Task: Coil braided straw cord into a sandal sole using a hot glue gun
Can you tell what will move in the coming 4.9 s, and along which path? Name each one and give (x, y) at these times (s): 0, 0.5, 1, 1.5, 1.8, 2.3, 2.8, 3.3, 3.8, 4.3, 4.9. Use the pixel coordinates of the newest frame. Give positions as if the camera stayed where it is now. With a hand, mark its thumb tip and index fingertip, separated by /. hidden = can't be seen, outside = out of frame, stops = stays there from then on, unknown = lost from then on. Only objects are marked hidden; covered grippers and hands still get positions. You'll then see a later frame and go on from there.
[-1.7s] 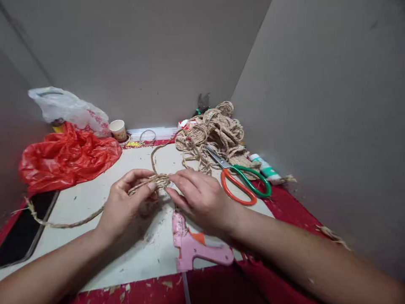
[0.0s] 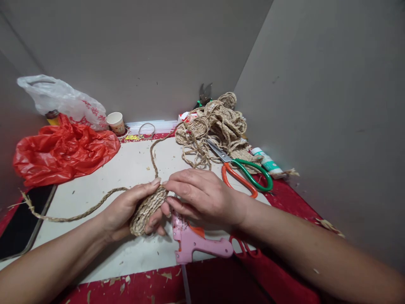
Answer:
coiled straw sandal sole: (148, 210) (148, 210) (149, 197) (141, 191) (136, 183) (143, 190) (155, 206) (160, 211) stops
pink hot glue gun: (192, 241) (192, 241) (192, 241) (192, 241) (192, 241) (222, 232) (225, 223) (228, 214) (227, 213) stops
braided straw cord: (153, 157) (152, 157) (162, 175) (162, 167) (182, 183) stops
left hand: (164, 182)/(172, 213) (158, 176)/(171, 215) (163, 187)/(163, 184) (150, 175)/(148, 166) (144, 167)/(140, 163) (152, 174)/(146, 175) (167, 191)/(163, 191) (173, 199)/(170, 202) (174, 201)/(170, 205) (172, 200)/(168, 202) (170, 197)/(167, 198)
right hand: (169, 199)/(166, 190) (170, 198)/(165, 190) (172, 191)/(163, 181) (172, 184)/(163, 166) (195, 220)/(190, 197) (228, 239)/(214, 224) unknown

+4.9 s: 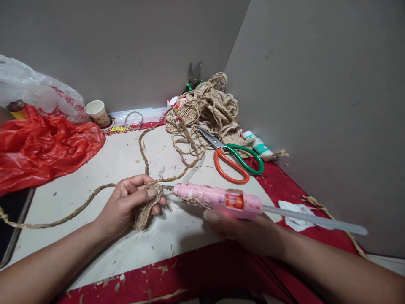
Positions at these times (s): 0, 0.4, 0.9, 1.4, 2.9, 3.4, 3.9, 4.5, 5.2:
coiled straw sandal sole: (146, 208) (147, 208) (147, 209) (146, 209) (146, 209) (146, 210) (125, 195) (120, 185) (117, 187)
pink hot glue gun: (220, 201) (220, 201) (218, 204) (216, 210) (222, 220) hidden hidden (189, 262) (189, 262)
braided straw cord: (175, 178) (175, 178) (175, 178) (175, 178) (175, 178) (175, 178) (175, 178) (146, 167) (146, 167)
left hand: (159, 191)/(156, 193) (158, 192)/(157, 192) (156, 190)/(155, 194) (155, 189)/(156, 194) (155, 189)/(157, 192) (155, 190)/(155, 195) (137, 173)/(130, 183) (134, 185)/(132, 187) (131, 184)/(126, 170)
right hand: (197, 212)/(191, 220) (198, 211)/(222, 231) (196, 218)/(189, 221) (196, 227)/(194, 226) (199, 230)/(195, 231) unknown

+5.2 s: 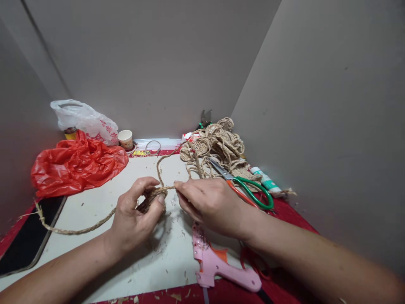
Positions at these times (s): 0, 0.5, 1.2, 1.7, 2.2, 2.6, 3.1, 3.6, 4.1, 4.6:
coiled straw sandal sole: (151, 200) (148, 197) (146, 195) (147, 195) (144, 192) (143, 190) (158, 190) (167, 186) (168, 190) (169, 194)
braided straw cord: (171, 187) (169, 188) (158, 189) (161, 178) (161, 180) (160, 174) (185, 177) stops
left hand: (160, 200)/(160, 188) (154, 187)/(153, 183) (150, 181)/(145, 178) (147, 180)/(142, 177) (146, 178)/(138, 177) (144, 178)/(136, 171) (119, 163)/(118, 152) (160, 186)/(159, 188) (166, 189)/(164, 192) (166, 190)/(163, 197)
right hand: (182, 194)/(178, 196) (175, 200)/(171, 187) (162, 202)/(165, 207) (157, 206)/(156, 204) (148, 211)/(148, 191) (154, 202)/(146, 184) (169, 201)/(158, 185) (179, 199)/(165, 181) (177, 204)/(166, 203) (174, 206)/(160, 198)

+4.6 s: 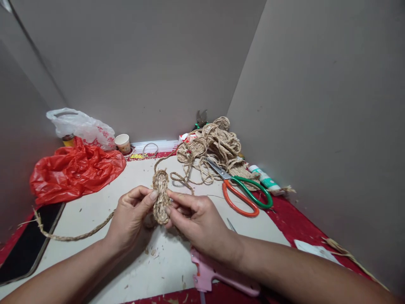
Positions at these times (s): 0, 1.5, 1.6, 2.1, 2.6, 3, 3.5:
coiled straw sandal sole: (161, 197) (156, 198) (156, 198) (146, 186) (137, 178) (138, 178) (149, 190)
braided straw cord: (180, 179) (180, 179) (180, 179) (165, 202) (167, 191) (191, 181) (191, 181)
left hand: (158, 193)/(156, 200) (159, 196)/(162, 192) (160, 196)/(162, 193) (149, 183)/(150, 177) (140, 176)/(138, 174) (139, 177)/(135, 177) (152, 188)/(151, 187)
right hand: (166, 209)/(153, 201) (168, 216)/(155, 190) (169, 217)/(156, 191) (167, 211)/(157, 197) (179, 197)/(167, 176) (223, 269)/(205, 234) unknown

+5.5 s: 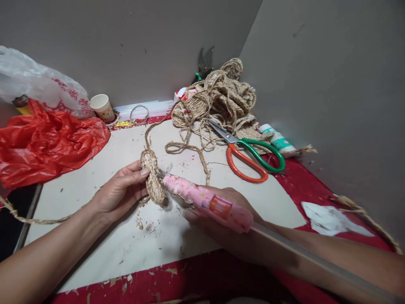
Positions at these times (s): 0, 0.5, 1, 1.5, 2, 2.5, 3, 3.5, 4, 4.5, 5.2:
coiled straw sandal sole: (153, 177) (150, 174) (148, 171) (145, 168) (143, 167) (143, 166) (142, 165) (141, 165) (138, 163) (136, 168) (148, 178)
pink hot glue gun: hidden hidden hidden (210, 208) (210, 209) (210, 211) (209, 212) (208, 213) (188, 238) (187, 251) (187, 251)
braided straw cord: (190, 149) (190, 149) (190, 149) (190, 149) (190, 149) (190, 149) (190, 149) (190, 149) (190, 149) (190, 149) (162, 179)
left hand: (152, 174)/(157, 165) (151, 171)/(153, 166) (148, 169)/(150, 163) (144, 166)/(143, 161) (142, 165)/(141, 160) (140, 163)/(140, 158) (139, 163)/(138, 158) (139, 163)/(139, 157) (137, 161)/(136, 156) (136, 165)/(135, 156) (147, 175)/(141, 174)

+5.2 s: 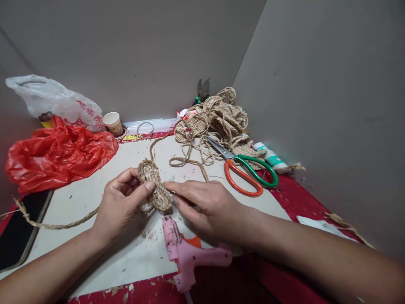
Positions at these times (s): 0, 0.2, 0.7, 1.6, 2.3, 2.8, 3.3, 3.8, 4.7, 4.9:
coiled straw sandal sole: (155, 186) (156, 188) (158, 188) (155, 186) (152, 185) (151, 183) (152, 184) (147, 191) stops
braided straw cord: (167, 187) (168, 189) (168, 189) (188, 161) (171, 185) (179, 193) (186, 200) (194, 208) stops
left hand: (155, 184)/(150, 182) (158, 186)/(152, 185) (161, 187)/(152, 185) (161, 196)/(161, 186) (157, 190)/(160, 180) (156, 190)/(156, 180) (157, 191)/(158, 178) (156, 210)/(157, 184) (156, 208)/(159, 176) (154, 210)/(157, 186)
right hand: (178, 199)/(161, 189) (176, 206)/(163, 193) (165, 218)/(162, 197) (171, 210)/(166, 182) (187, 199)/(172, 188) (173, 212)/(176, 198) (175, 208)/(177, 198) (179, 214)/(177, 201) (178, 215)/(176, 201) (176, 218)/(174, 204)

